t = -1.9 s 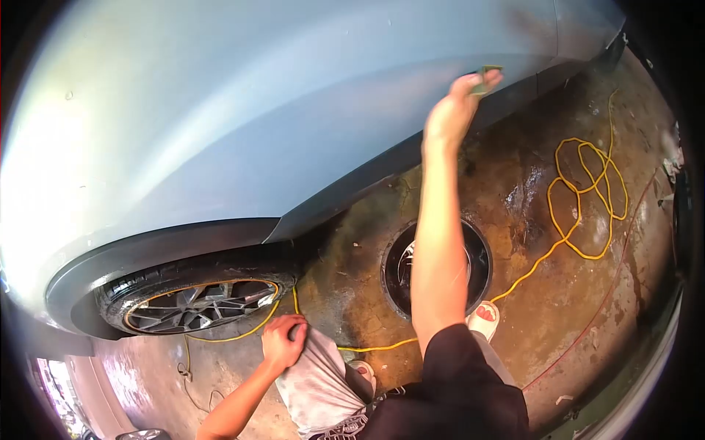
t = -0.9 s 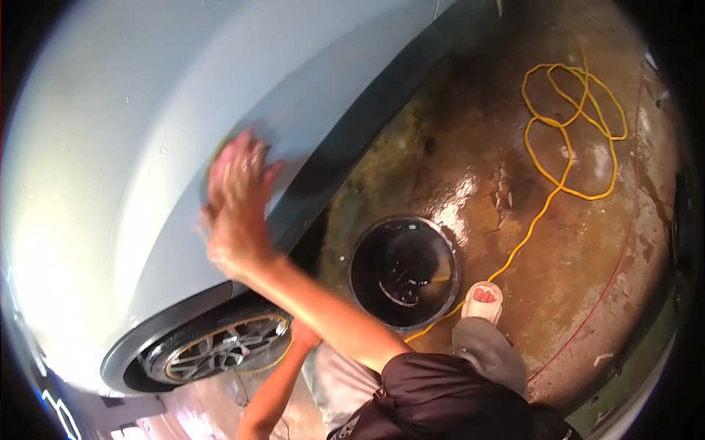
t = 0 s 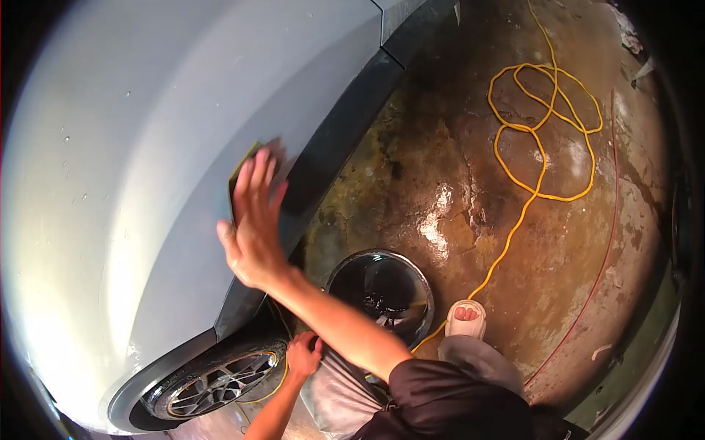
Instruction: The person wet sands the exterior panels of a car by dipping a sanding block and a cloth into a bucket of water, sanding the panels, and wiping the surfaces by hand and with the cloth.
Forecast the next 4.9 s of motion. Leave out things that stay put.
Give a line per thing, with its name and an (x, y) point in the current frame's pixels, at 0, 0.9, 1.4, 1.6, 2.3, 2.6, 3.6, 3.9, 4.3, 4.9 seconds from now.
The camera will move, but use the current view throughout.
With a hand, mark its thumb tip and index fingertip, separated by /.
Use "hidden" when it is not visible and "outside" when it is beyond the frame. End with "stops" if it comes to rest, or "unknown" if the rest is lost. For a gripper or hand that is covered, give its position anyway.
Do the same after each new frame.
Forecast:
dark green-backed sandpaper sheet: (245, 176) (195, 262) (207, 229) (202, 268) (343, 73) (346, 60) (333, 67) (308, 74) (431, 52) (355, 49)
left hand: (317, 341)/(316, 338) (300, 371)/(300, 369) (291, 386)/(292, 383) (290, 383)/(290, 380) (301, 354)/(301, 350) (313, 342)/(313, 336) (315, 340)/(314, 333) (316, 338)/(316, 333) (311, 345)/(311, 343) (320, 337)/(318, 336)
right hand: (226, 194)/(267, 139) (196, 301)/(184, 267) (190, 256)/(202, 208) (190, 283)/(217, 240) (309, 92)/(337, 64) (301, 85)/(337, 58) (306, 83)/(337, 60) (281, 86)/(312, 61) (459, 52)/(450, 43) (334, 77)/(349, 58)

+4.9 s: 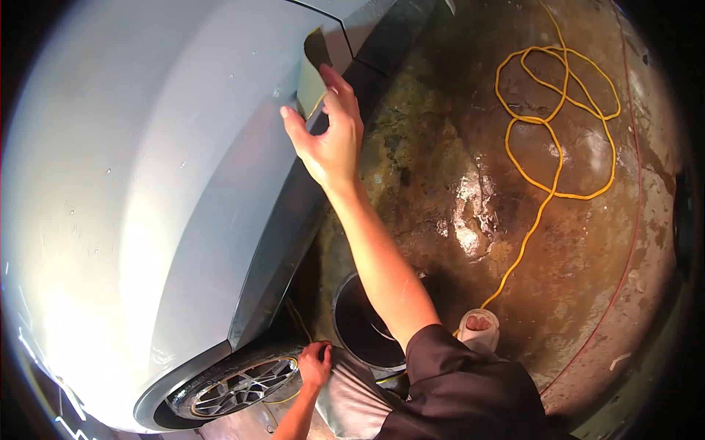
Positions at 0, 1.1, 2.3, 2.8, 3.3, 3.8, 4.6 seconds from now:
dark green-backed sandpaper sheet: (314, 73) (287, 135) (302, 113) (331, 50) (257, 121) (392, 34) (229, 206)
left hand: (329, 347)/(328, 345) (347, 308)/(339, 303) (353, 304)/(341, 293) (352, 301)/(341, 295) (354, 297)/(339, 286) (353, 285)/(340, 280) (353, 291)/(344, 283)
right hand: (296, 108)/(310, 83) (272, 147)/(307, 109) (287, 127)/(314, 97) (301, 68)/(327, 39) (253, 145)/(275, 102) (375, 40)/(382, 34) (242, 202)/(254, 156)

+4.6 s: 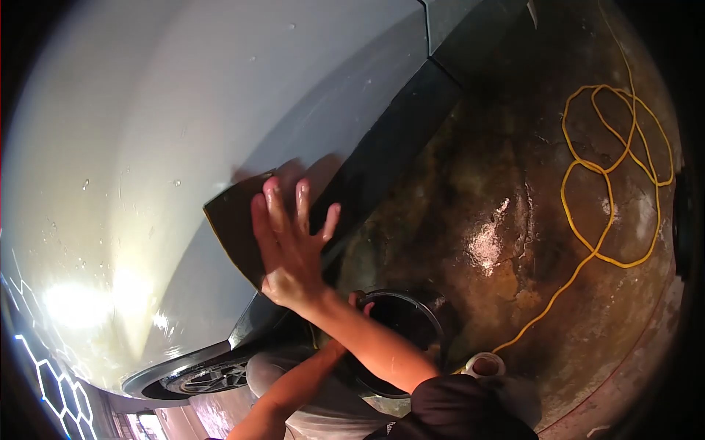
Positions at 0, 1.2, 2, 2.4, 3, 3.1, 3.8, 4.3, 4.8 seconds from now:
dark green-backed sandpaper sheet: (242, 225) (348, 122) (272, 185) (265, 199) (345, 115) (398, 64) (351, 81) (285, 230) (211, 285)
right hand: (260, 221)/(281, 166) (300, 153)/(358, 101) (252, 216)/(281, 154) (250, 239)/(239, 194) (279, 165)/(334, 107) (318, 108)/(375, 68) (284, 155)/(335, 97) (275, 238)/(314, 189) (243, 271)/(222, 241)

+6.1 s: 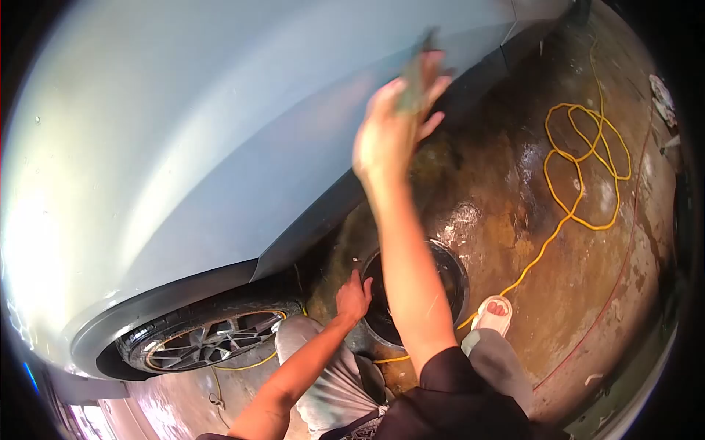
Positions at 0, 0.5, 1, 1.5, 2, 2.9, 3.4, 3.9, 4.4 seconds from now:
dark green-backed sandpaper sheet: (416, 75) (429, 95) (314, 203) (332, 171) (446, 61) (459, 54) (508, 47) (456, 74) (475, 61)
left hand: (372, 285)/(359, 281) (370, 277)/(361, 277) (370, 277)/(360, 272) (371, 279)/(359, 272) (368, 281)/(356, 278) (370, 275)/(357, 277) stops
right hand: (361, 97)/(388, 63) (382, 104)/(405, 93) (289, 201)/(325, 173) (317, 180)/(358, 144) (426, 78)/(449, 62) (419, 61)/(446, 42) (485, 47)/(486, 49) (456, 67)/(466, 59) (460, 62)/(473, 58)

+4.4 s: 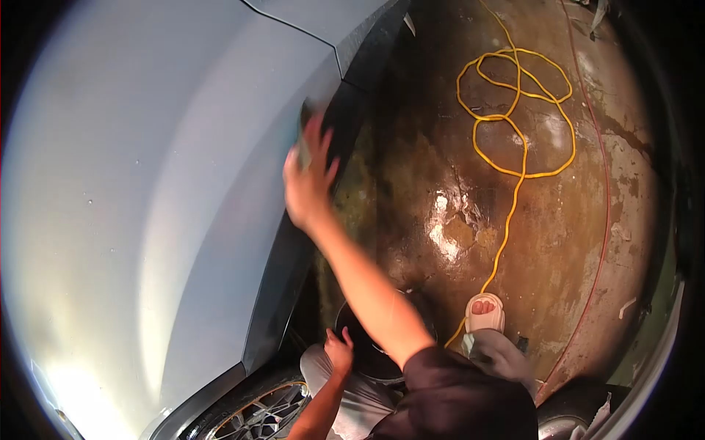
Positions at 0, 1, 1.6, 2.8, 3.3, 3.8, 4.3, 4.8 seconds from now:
dark green-backed sandpaper sheet: (305, 134) (205, 262) (297, 193) (374, 313) hidden hidden hidden hidden
black wet cloth: hidden hidden hidden (368, 349) (387, 324) (315, 384) (318, 347) (114, 418)
left hand: (345, 327)/(335, 331) (351, 329)/(339, 328) (343, 326)/(336, 329) (344, 327)/(338, 327) (345, 328)/(338, 324) (343, 333)/(340, 316) (329, 334)/(327, 326) unknown
right hand: (285, 155)/(308, 127) (209, 275)/(215, 230) (283, 201)/(281, 178) (376, 324)/(371, 309) (389, 337)/(378, 318) (320, 358)/(316, 354) (345, 329)/(340, 312) (359, 251)/(350, 234)

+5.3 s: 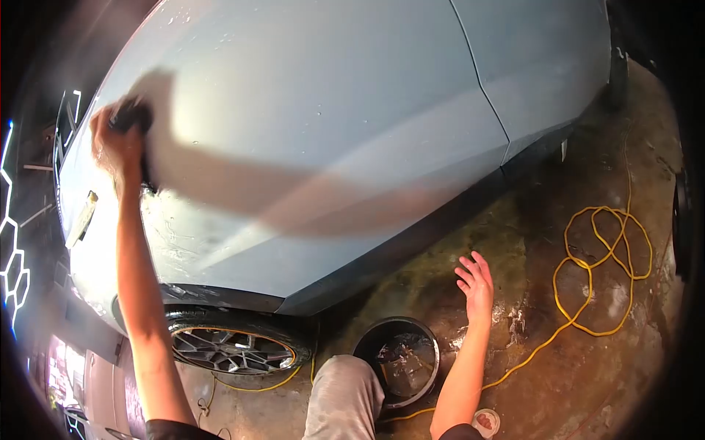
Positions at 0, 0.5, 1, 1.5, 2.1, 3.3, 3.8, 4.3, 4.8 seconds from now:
black wet cloth: (136, 130) (419, 121) (209, 282) (430, 186) (321, 164) (322, 314) (348, 325) (345, 329) (343, 331)
left hand: (129, 124)/(118, 106) (449, 120)/(459, 115) (235, 294)/(240, 290) (458, 201)/(464, 198) (346, 160)/(364, 149) (331, 321)/(340, 314) (347, 328)/(359, 321) (346, 333)/(358, 325) (345, 334)/(358, 327)
right hand: (474, 265)/(473, 253) (480, 263)/(481, 249) (460, 275)/(460, 266) (467, 239)/(465, 230) (470, 237)/(467, 232) (433, 263)/(434, 257) (407, 357)/(411, 345) (402, 361)/(401, 356) (402, 363)/(402, 359)

